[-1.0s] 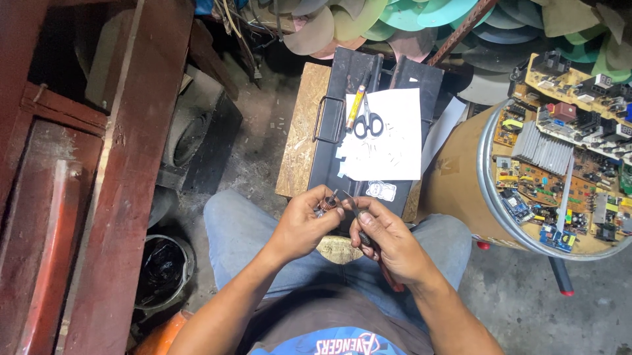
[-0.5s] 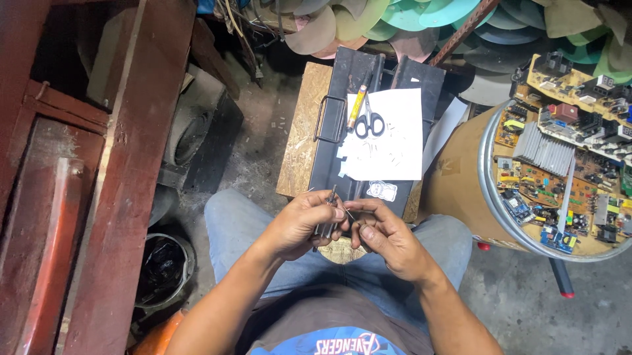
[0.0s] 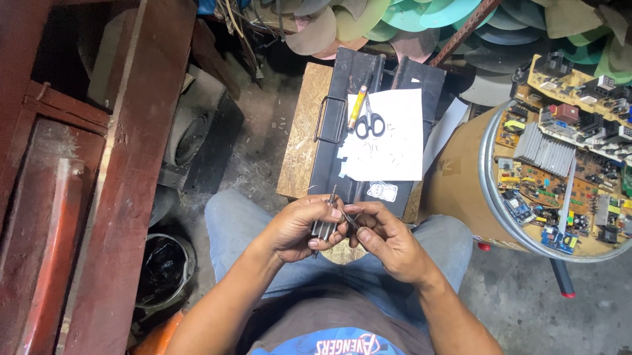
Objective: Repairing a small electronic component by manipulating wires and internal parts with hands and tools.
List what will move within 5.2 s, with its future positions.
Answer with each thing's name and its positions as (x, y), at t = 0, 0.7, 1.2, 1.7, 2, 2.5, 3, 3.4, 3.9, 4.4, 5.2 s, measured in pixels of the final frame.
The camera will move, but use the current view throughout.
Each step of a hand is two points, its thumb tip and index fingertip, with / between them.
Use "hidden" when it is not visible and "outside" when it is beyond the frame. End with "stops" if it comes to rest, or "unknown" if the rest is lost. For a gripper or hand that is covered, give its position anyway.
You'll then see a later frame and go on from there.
small metal motor rotor with wires: (325, 224) (325, 224) (326, 226) (326, 226) (325, 226) (326, 226) (327, 209) (333, 213) stops
red-handled cutting tool: (359, 230) (361, 230) (361, 230) (361, 230) (363, 233) (365, 240) (372, 249) (369, 251) stops

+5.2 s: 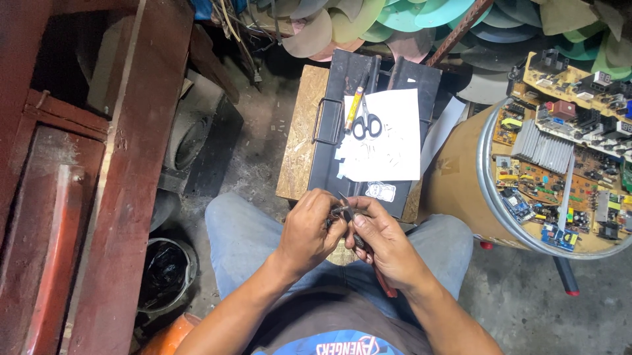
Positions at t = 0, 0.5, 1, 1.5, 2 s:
small metal motor rotor with wires: (334, 214) (334, 214) (334, 215) (347, 209) (329, 198)
red-handled cutting tool: (368, 250) (367, 249) (368, 250) (375, 245) (365, 229)
left hand: (338, 214)/(335, 211) (336, 215)/(334, 209) (337, 215)/(333, 211) (347, 212)/(339, 208) (331, 200)/(328, 195)
right hand: (358, 217)/(345, 206) (356, 219)/(344, 206) (360, 215)/(342, 204) (371, 212)/(357, 200) (356, 197)/(342, 189)

